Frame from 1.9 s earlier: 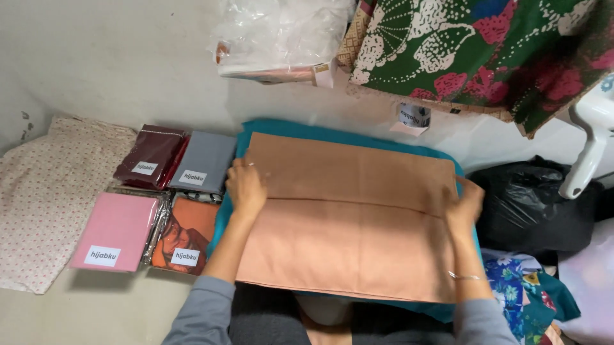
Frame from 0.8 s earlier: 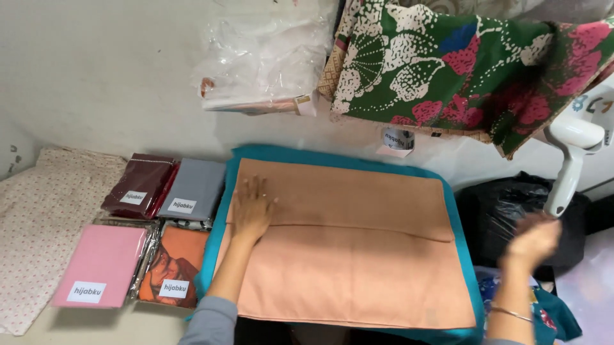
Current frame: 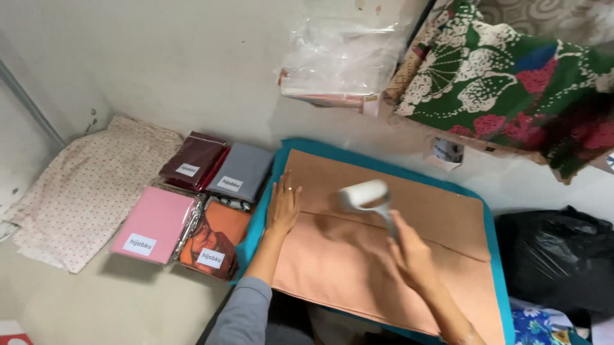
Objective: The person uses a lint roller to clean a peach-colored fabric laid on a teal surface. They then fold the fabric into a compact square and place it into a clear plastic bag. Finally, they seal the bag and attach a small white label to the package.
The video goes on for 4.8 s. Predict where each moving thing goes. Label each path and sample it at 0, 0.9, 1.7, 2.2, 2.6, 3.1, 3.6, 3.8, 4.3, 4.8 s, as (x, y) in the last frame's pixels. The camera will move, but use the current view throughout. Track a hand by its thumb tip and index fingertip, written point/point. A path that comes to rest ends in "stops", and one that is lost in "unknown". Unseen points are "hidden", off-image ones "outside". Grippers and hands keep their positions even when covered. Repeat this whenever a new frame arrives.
white lint roller: (374, 203) (329, 205) (320, 194) (344, 206) (390, 184) (435, 218) (459, 246) (471, 252) (476, 230) outside
left hand: (300, 190)/(290, 173) (302, 190)/(291, 168) (302, 190)/(293, 169) (309, 200)/(303, 181) (316, 213)/(304, 182) (310, 205)/(303, 185) stops
right hand: (391, 244)/(394, 215) (333, 236)/(335, 209) (326, 219)/(329, 196) (352, 235)/(353, 211) (391, 202)/(393, 201) (435, 243)/(437, 249) (456, 278)/(473, 259) (466, 280)/(481, 261) (470, 255)/(486, 238) outside

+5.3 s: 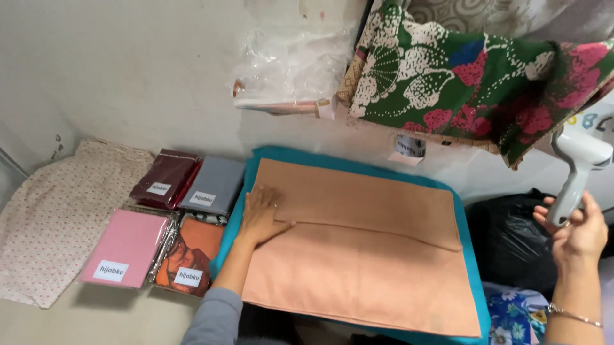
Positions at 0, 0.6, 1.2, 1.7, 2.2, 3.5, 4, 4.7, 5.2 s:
peach fabric with beads: (357, 246) (355, 241) (355, 236) (347, 241) (353, 241) (350, 233) (350, 228) (354, 201) (354, 208)
left hand: (293, 224)/(282, 196) (259, 204)/(266, 202) (258, 200)/(262, 197) (253, 213)/(256, 208) (285, 236)/(284, 215) (245, 274)/(249, 273) (245, 258)/(247, 256) (269, 162)/(257, 160) (270, 168)/(269, 170)
right hand: (590, 197)/(568, 193) (438, 241)/(435, 228) (452, 243)/(451, 236) (449, 250)/(449, 238) (416, 273)/(428, 252) (471, 304)/(460, 290) (459, 316)/(457, 292) (460, 193)/(461, 194) (441, 195)/(449, 197)

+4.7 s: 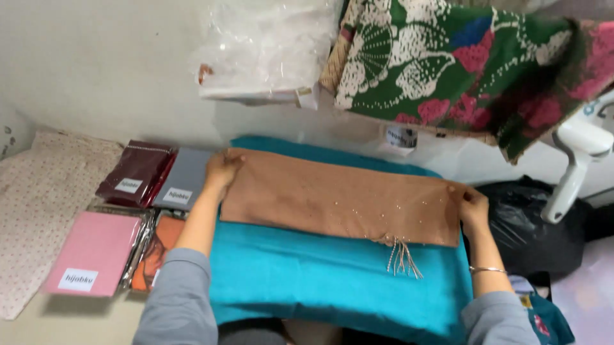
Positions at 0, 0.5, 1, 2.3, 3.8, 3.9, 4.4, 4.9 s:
peach fabric with beads: (341, 199) (341, 206) (363, 225) (337, 266) (338, 276) (338, 279) (338, 255) (339, 239)
left hand: (248, 160)/(236, 158) (251, 166)/(249, 168) (212, 187)/(210, 191) (237, 252)/(247, 245) outside/(220, 338) outside/(224, 333) (200, 300)/(196, 297) (244, 197)/(237, 196)
right hand: (450, 188)/(451, 189) (431, 189)/(439, 191) (537, 232)/(536, 222) (436, 287)/(431, 276) outside outside (492, 333)/(486, 322) (445, 223)/(446, 223)

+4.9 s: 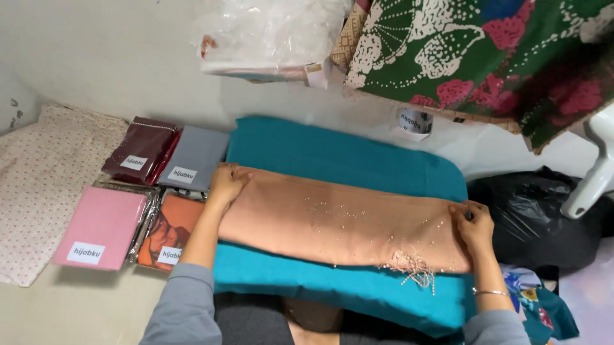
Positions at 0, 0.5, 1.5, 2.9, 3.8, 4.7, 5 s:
white lint roller: (600, 165) (600, 165) (600, 165) (490, 157) (363, 215) outside outside
left hand: (249, 177)/(242, 175) (247, 174)/(239, 178) (255, 162)/(249, 160) (253, 200)/(245, 179) (270, 190)/(275, 172) (306, 198)/(299, 174) (285, 176)/(285, 160)
right hand: (457, 209)/(458, 209) (458, 215)/(456, 210) (465, 208)/(465, 202) (486, 215)/(526, 191) (390, 253)/(392, 216) outside outside

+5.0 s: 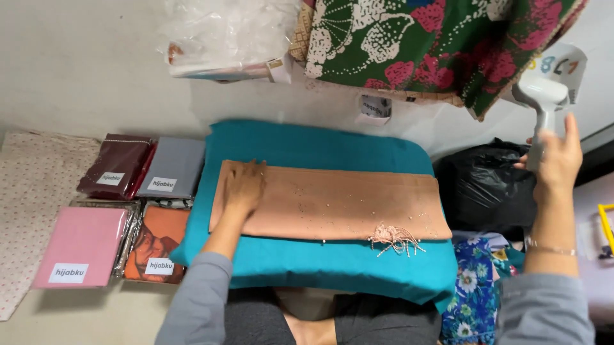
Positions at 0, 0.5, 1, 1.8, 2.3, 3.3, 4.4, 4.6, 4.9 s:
peach fabric with beads: (329, 202) (331, 206) (340, 150) (319, 206) stops
white lint roller: (544, 108) (535, 113) (535, 113) (532, 107) (315, 189) (244, 187) (367, 204) (396, 195) (404, 198)
left hand: (264, 177)/(263, 162) (244, 174)/(246, 170) (199, 143)/(208, 135) (249, 203)/(233, 182) (216, 203)/(210, 198) (222, 207)/(208, 196) (317, 202)/(307, 182) (326, 210)/(319, 186) (326, 211)/(318, 187)
right hand: (548, 135)/(569, 114) (401, 203)/(395, 169) (471, 171)/(476, 162) (521, 139)/(541, 119) (350, 227)/(349, 193) (267, 209)/(265, 189) (377, 232)/(380, 212) (397, 219)/(405, 202) (407, 219)/(416, 201)

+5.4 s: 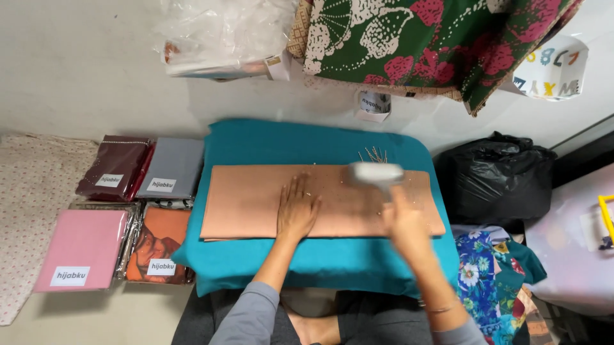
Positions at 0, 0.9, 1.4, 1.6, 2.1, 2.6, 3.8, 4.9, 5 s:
peach fabric with beads: (322, 201) (322, 201) (322, 201) (322, 201) (322, 201) (322, 201) (323, 200) (328, 213) (317, 214)
white lint roller: (381, 180) (356, 212) (387, 198) (396, 188) (423, 193) (590, 106) (531, 102) stops
left hand: (319, 198)/(309, 178) (313, 199)/(304, 177) (318, 202)/(307, 179) (318, 202)/(307, 178) (320, 200)/(308, 177) (320, 200)/(307, 177) (226, 232)/(251, 213) (213, 174)/(199, 176) (216, 193)/(202, 191)
right hand: (390, 208)/(394, 188) (367, 242)/(368, 218) (392, 220)/(399, 203) (401, 211)/(408, 193) (426, 216)/(433, 199) (573, 152)/(603, 128) (419, 226)/(408, 212) (451, 176)/(456, 173) (433, 192)/(440, 181)

